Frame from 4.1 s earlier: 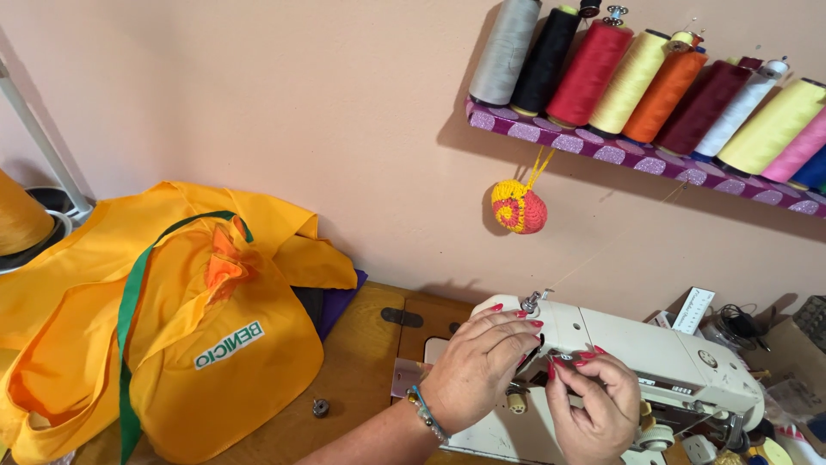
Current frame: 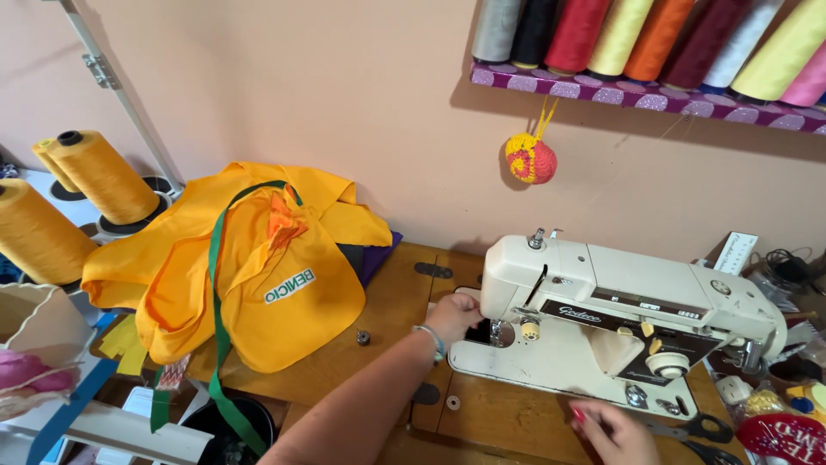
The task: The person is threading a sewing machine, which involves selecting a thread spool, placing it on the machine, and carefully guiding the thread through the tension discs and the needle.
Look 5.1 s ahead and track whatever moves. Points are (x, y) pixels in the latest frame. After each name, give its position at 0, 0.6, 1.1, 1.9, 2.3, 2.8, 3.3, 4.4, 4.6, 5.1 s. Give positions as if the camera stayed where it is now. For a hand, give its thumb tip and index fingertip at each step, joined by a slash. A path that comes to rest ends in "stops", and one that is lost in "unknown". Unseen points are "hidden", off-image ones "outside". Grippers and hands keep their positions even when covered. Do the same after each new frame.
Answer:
thin yellow sewing thread: (529, 362) (522, 357) (507, 365) (497, 333) (497, 331) (497, 333) (497, 326) (503, 332) (501, 329) (500, 326)
left hand: (487, 314)/(484, 317) (497, 321)/(494, 316) (500, 370)/(501, 374) (478, 333)/(482, 330) (480, 328)/(488, 328) (484, 327)/(491, 329) (483, 319)/(481, 330) (484, 328)/(486, 335) (485, 323)/(483, 331) (479, 318)/(477, 326)
right hand: (584, 420)/(570, 404) (559, 389)/(551, 381) (497, 341)/(496, 347) (511, 339)/(514, 341) (510, 341)/(510, 336) (513, 342)/(514, 336) (516, 336)/(520, 338) (520, 343)/(520, 339) (518, 340)/(518, 335) (515, 335)/(521, 335)

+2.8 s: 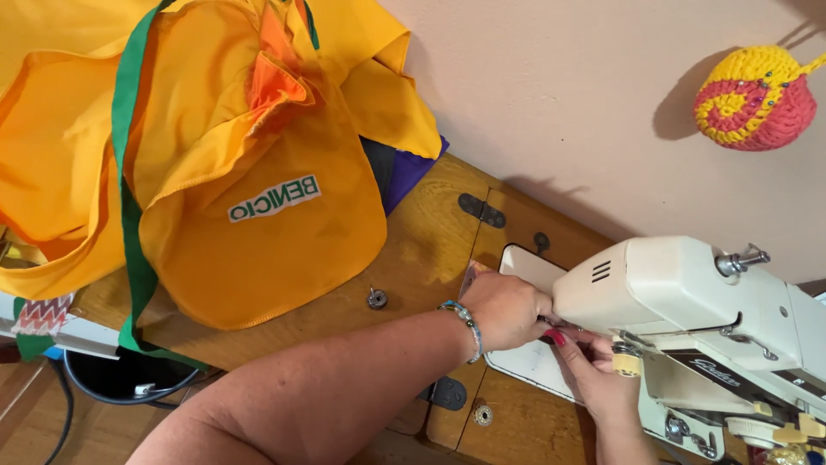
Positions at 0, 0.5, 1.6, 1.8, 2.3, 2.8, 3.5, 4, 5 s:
left hand: (545, 325)/(549, 326) (548, 315)/(535, 322) (541, 321)/(539, 331) (545, 316)/(537, 323) stops

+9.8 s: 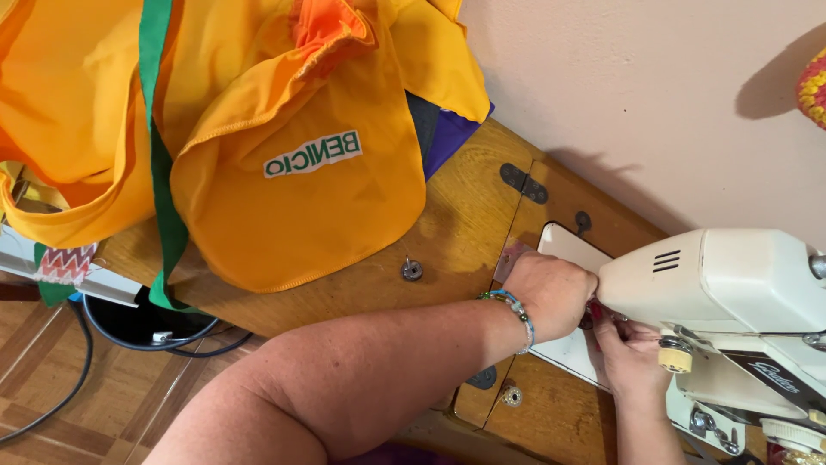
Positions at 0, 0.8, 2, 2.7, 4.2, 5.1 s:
thin yellow sewing thread: (594, 301) (594, 301) (594, 302) (595, 301) (597, 301) (596, 332)
left hand: (571, 304)/(572, 308) (570, 305)/(573, 308) (571, 306)/(575, 307) (573, 307)/(574, 309) (580, 303)/(577, 304) (586, 332)/(592, 333)
right hand: (594, 308)/(603, 308) (597, 311)/(600, 301) (598, 307)/(607, 321) (600, 305)/(608, 304) (605, 302)/(609, 301) outside

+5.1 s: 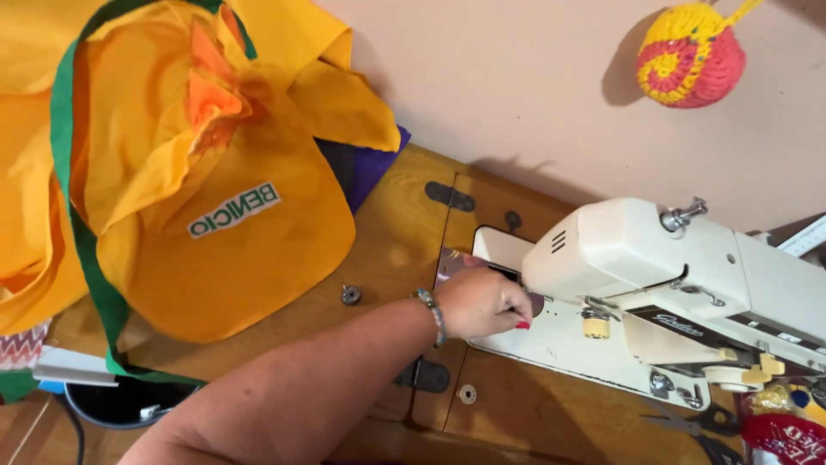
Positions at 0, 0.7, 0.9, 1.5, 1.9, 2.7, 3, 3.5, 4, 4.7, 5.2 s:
thin yellow sewing thread: (529, 320) (526, 324) (532, 310) (532, 297) stops
left hand: (519, 323)/(527, 323) (521, 316)/(524, 326) (512, 308)/(517, 320) (504, 299)/(511, 298) (507, 298)/(510, 299) (508, 298)/(511, 297) (508, 296)/(512, 295) (508, 298)/(513, 295) (506, 296)/(513, 296) stops
right hand: outside (540, 331)/(538, 327) (545, 315)/(542, 316) (547, 305)/(552, 311) (545, 306)/(551, 308) (545, 306)/(552, 307) (544, 306)/(550, 307) (543, 307)/(552, 307) (544, 306)/(552, 304) (544, 306)/(551, 307) (542, 305)/(547, 310)

